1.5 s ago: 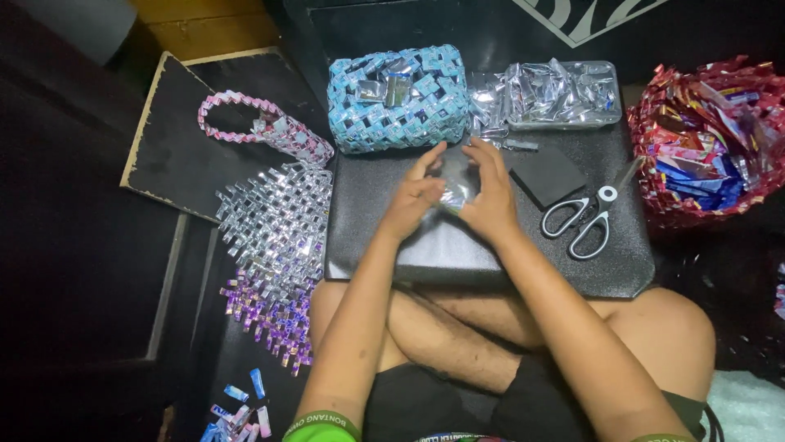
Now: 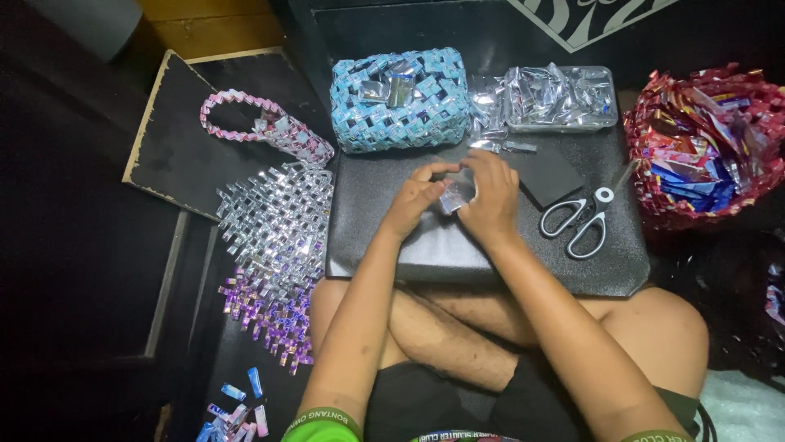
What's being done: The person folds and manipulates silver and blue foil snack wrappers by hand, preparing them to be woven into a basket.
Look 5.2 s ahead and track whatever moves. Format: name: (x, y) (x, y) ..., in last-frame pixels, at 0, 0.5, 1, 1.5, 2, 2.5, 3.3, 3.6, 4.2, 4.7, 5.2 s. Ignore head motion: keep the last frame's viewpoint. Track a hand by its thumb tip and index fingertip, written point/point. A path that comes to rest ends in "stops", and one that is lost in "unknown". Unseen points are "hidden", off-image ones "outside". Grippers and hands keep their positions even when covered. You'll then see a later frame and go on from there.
left hand: (446, 181)/(460, 196) (448, 182)/(460, 200) (444, 182)/(459, 199) (447, 184)/(458, 204) (451, 189)/(451, 210) (460, 189)/(450, 209) stops
right hand: (455, 179)/(462, 163) (458, 180)/(460, 163) (462, 178)/(459, 163) (470, 180)/(459, 163) (460, 193)/(452, 177) (457, 187)/(459, 162) (457, 192)/(453, 169) stops

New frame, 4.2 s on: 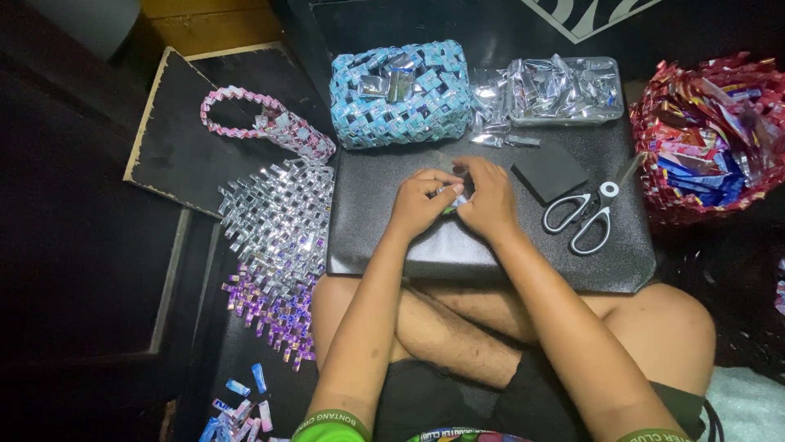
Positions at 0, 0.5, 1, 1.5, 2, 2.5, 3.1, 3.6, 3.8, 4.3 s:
right hand: (459, 186)/(453, 164) (456, 185)/(454, 165) (454, 182)/(455, 168) (454, 184)/(454, 169) (452, 177)/(464, 162) (439, 185)/(465, 152) (454, 181)/(463, 166) (453, 179)/(462, 170) stops

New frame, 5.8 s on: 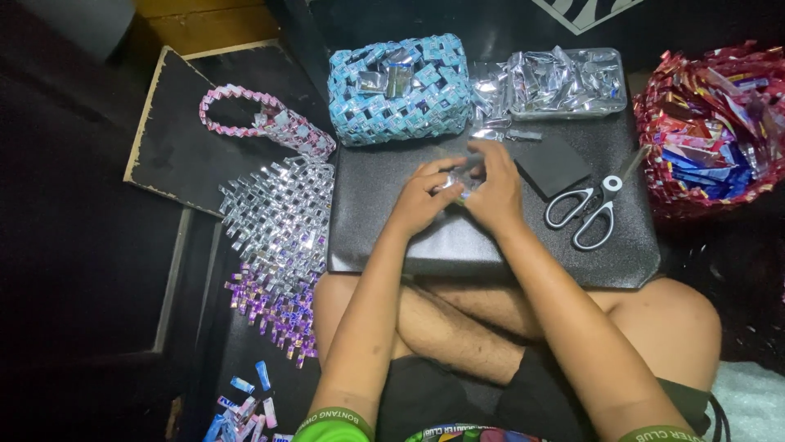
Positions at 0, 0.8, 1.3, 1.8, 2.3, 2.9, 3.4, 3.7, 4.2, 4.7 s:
left hand: (466, 184)/(460, 194) (458, 184)/(452, 201) (466, 189)/(458, 186) (458, 181)/(451, 191) (457, 184)/(454, 187) (446, 174)/(444, 160) (448, 177)/(445, 170) stops
right hand: (447, 177)/(467, 148) (455, 170)/(470, 155) (444, 180)/(463, 163) (454, 172)/(468, 164) (454, 170)/(469, 164) (480, 168)/(469, 161) (475, 162)/(466, 167) (478, 161)/(468, 170) stops

